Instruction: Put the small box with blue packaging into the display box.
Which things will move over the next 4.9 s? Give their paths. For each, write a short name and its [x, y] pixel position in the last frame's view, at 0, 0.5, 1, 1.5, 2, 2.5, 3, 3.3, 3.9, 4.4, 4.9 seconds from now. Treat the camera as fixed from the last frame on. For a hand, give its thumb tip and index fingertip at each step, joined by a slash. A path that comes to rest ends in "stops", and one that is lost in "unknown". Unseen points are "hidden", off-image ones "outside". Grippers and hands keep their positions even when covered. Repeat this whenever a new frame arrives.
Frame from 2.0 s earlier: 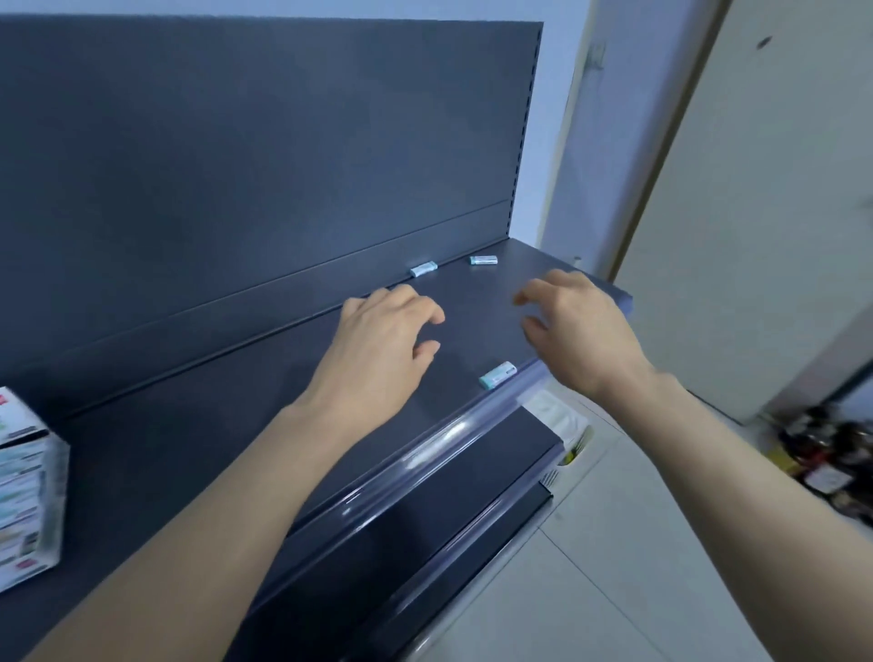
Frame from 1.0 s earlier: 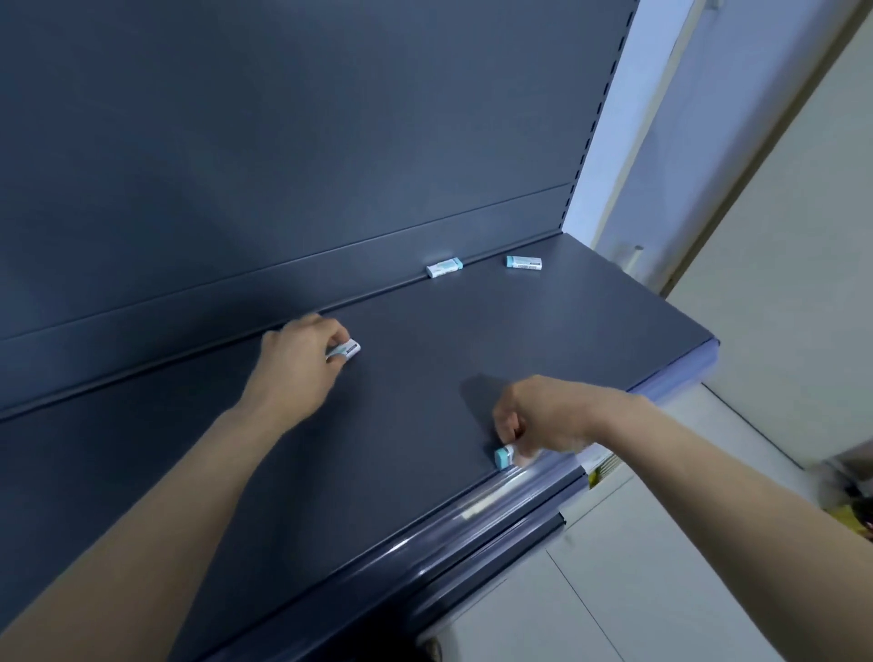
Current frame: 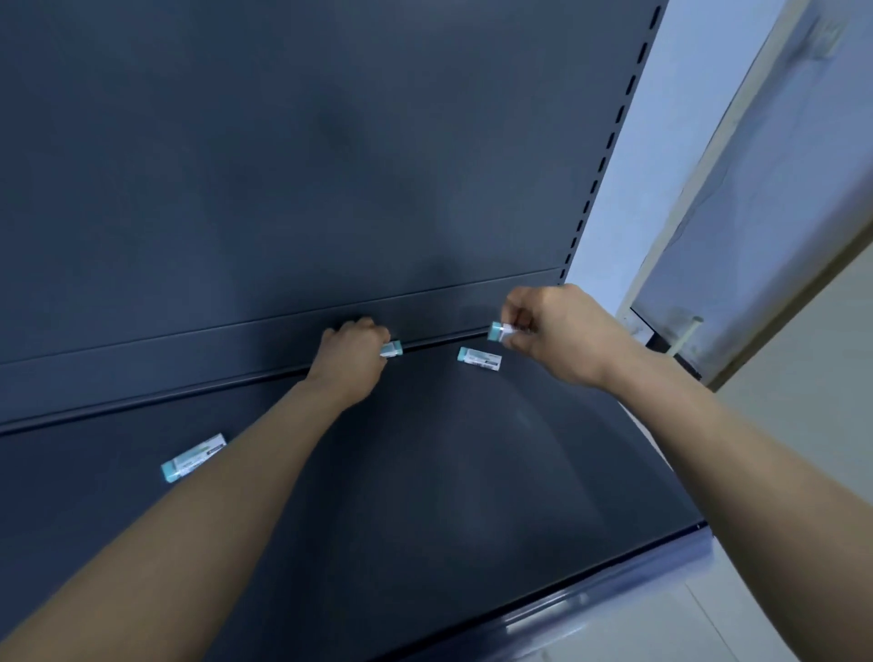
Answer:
small blue-and-white eraser box: [503, 332] [501, 327] [352, 328] outside outside outside outside outside outside hidden hidden
small blue-and-white eraser box: [389, 349] [395, 363] [262, 379] outside hidden outside outside outside outside hidden hidden
left hand: [381, 353]/[382, 345] [394, 363]/[383, 354] [265, 380]/[255, 366] outside unknown
right hand: [505, 334]/[511, 330] [500, 328]/[500, 325] [354, 329]/[356, 325] outside outside outside outside outside outside outside outside/[25, 487]

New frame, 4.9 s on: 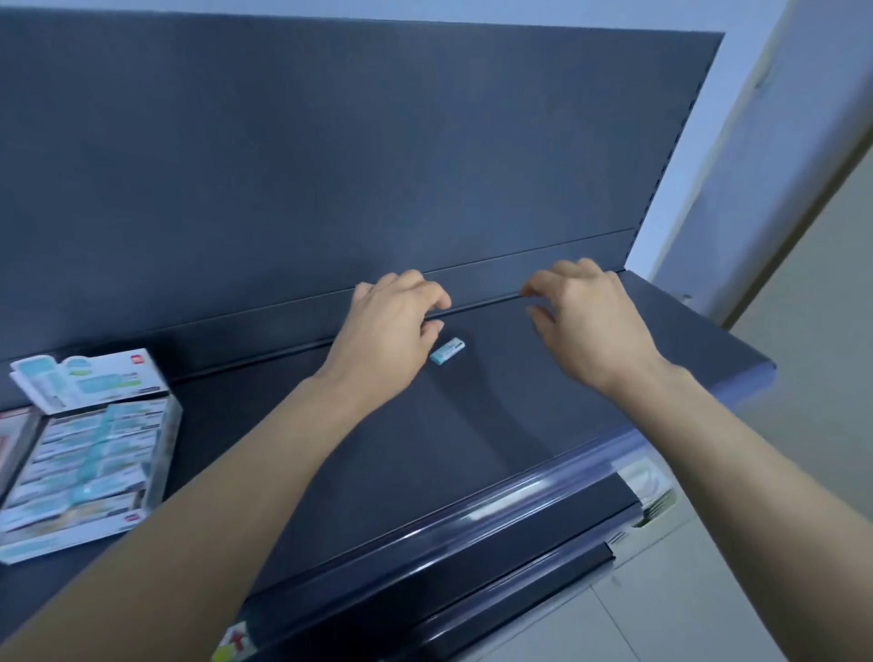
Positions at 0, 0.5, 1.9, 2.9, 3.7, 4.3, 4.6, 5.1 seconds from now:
small blue-and-white eraser box: hidden hidden [596, 285] [553, 281] [159, 404] [17, 379] [11, 364] outside
small blue-and-white eraser box: [447, 351] [447, 351] [447, 351] [460, 350] [5, 524] outside outside [34, 506]
left hand: [436, 310]/[445, 300] [448, 325]/[452, 315] [515, 332]/[504, 329] [465, 357]/[453, 349] outside outside outside outside/[26, 486]
right hand: [540, 297]/[525, 284] [556, 283]/[541, 275] [590, 295]/[590, 293] [535, 288]/[528, 285] [167, 386]/[144, 380] [40, 370]/[19, 366] [39, 356]/[28, 357] [31, 397]/[36, 390]

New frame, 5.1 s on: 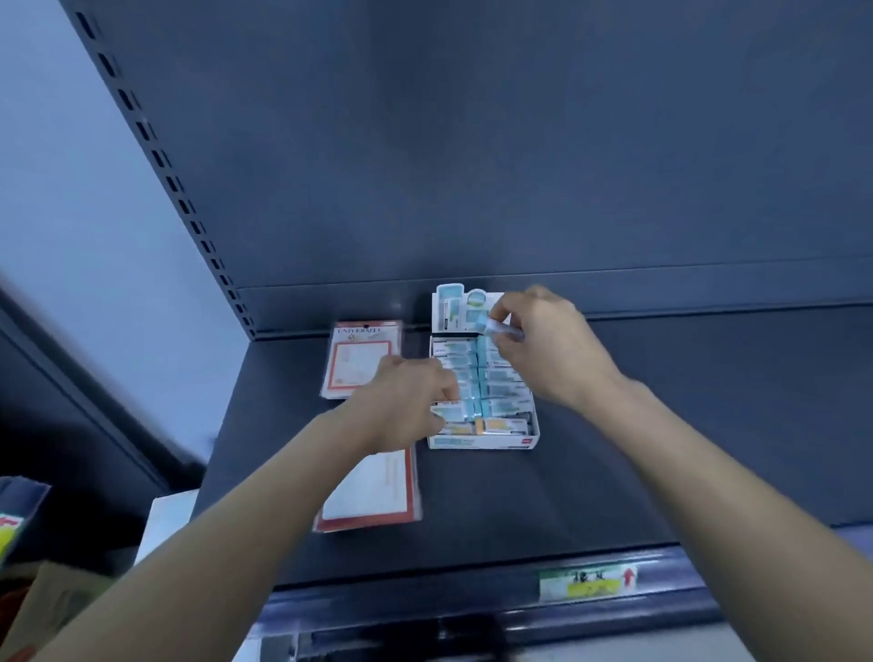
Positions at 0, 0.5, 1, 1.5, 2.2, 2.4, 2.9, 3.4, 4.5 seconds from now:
small blue-and-white eraser box: [501, 328] [535, 348] [534, 332] [550, 332] [517, 408] [507, 417] [506, 423] [512, 427] hidden
small blue-and-white eraser box: [452, 410] [453, 417] [459, 425] [460, 426] [460, 426] [460, 426] [460, 426] [460, 426] hidden
left hand: [444, 412]/[455, 393] [446, 414]/[457, 399] [453, 413]/[456, 406] [483, 398]/[493, 398] [478, 383]/[494, 383] [468, 381]/[483, 378] [462, 408]/[461, 406] [451, 384]/[454, 382] [454, 419]/[449, 395]
right hand: [503, 323]/[495, 317] [536, 341]/[532, 337] [539, 328]/[531, 321] [553, 330]/[546, 324] [528, 402]/[517, 398] [518, 414]/[506, 410] [522, 410]/[510, 407] [546, 377]/[528, 382] [511, 403]/[516, 403]

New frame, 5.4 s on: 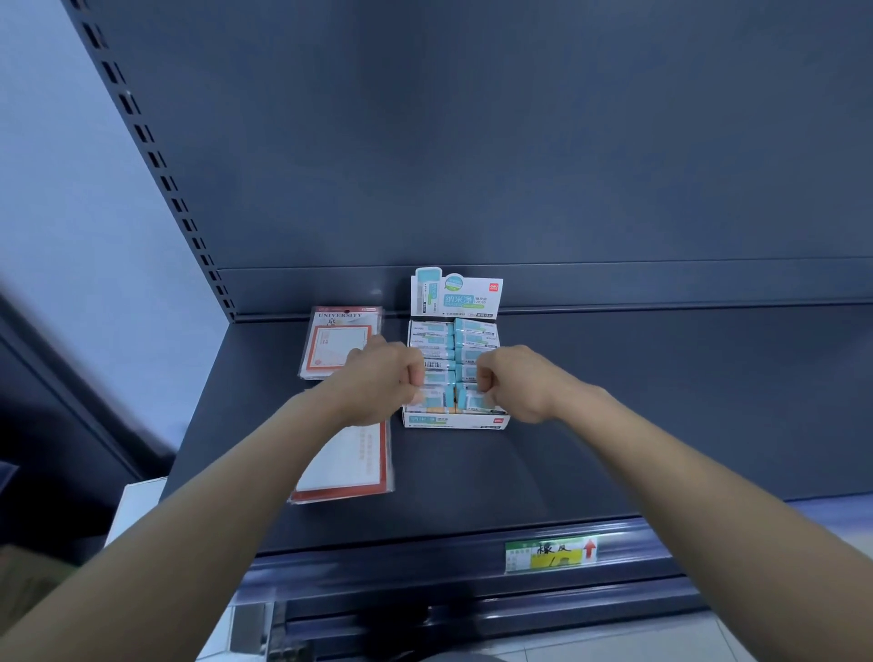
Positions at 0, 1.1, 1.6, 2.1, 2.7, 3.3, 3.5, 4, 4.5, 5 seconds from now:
small blue-and-white eraser box: hidden hidden hidden hidden hidden hidden hidden hidden [507, 343] [494, 367]
left hand: [421, 387]/[417, 391] [417, 362]/[423, 368] [419, 351]/[427, 354] [417, 345]/[420, 360] [443, 347]/[448, 355] [463, 391]/[468, 378] [463, 384]/[463, 389] [447, 373]/[458, 372] [432, 384]/[475, 380] [436, 372]/[475, 372]
right hand: [494, 391]/[484, 392] [490, 351]/[469, 356] [486, 350]/[468, 355] [499, 346]/[481, 351] [491, 384]/[492, 384] [497, 369]/[492, 370] [500, 370]/[492, 373] [488, 386]/[492, 381] [519, 336]/[517, 346] [513, 358]/[501, 362]

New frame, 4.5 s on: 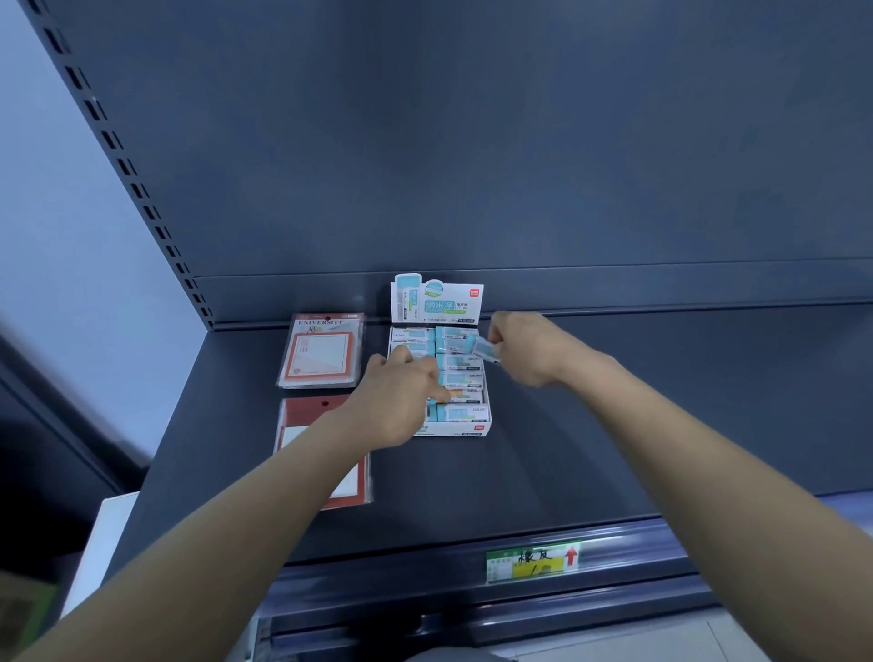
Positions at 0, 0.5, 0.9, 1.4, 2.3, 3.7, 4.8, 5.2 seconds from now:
small blue-and-white eraser box: [486, 349] [475, 373] [460, 396] hidden hidden hidden hidden hidden
left hand: [412, 392]/[456, 386] [416, 379]/[456, 378] [416, 389]/[416, 381] [403, 364]/[411, 363] [401, 357]/[411, 342] [408, 352]/[448, 342] [401, 338]/[400, 350] [407, 337]/[413, 331]
right hand: [499, 342]/[495, 352] [493, 364]/[482, 368] [477, 382]/[467, 387] [466, 376]/[459, 377] [478, 358]/[461, 360] [479, 344]/[475, 336] [482, 325]/[459, 326] [483, 335]/[464, 334]

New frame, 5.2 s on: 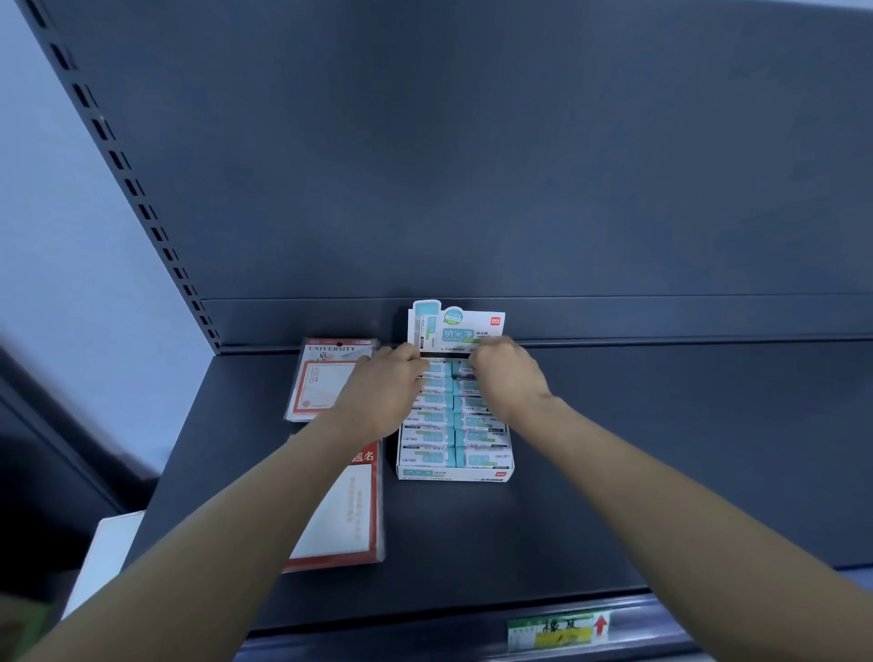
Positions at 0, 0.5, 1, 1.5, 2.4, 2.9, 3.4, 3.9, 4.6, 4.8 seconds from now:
left hand: [423, 370]/[429, 362] [424, 371]/[428, 355] [427, 373]/[430, 354] [423, 373]/[429, 367] [430, 409]/[431, 394] [433, 421]/[436, 410] [438, 433]/[436, 427] [434, 442]/[431, 435] stops
right hand: [505, 369]/[484, 367] [492, 367]/[480, 379] [491, 368]/[472, 360] [486, 384]/[488, 382] [490, 394]/[491, 392] [492, 414]/[491, 414] [485, 434]/[494, 433] [481, 451]/[488, 445] [498, 437]/[484, 439] [498, 446]/[483, 447]

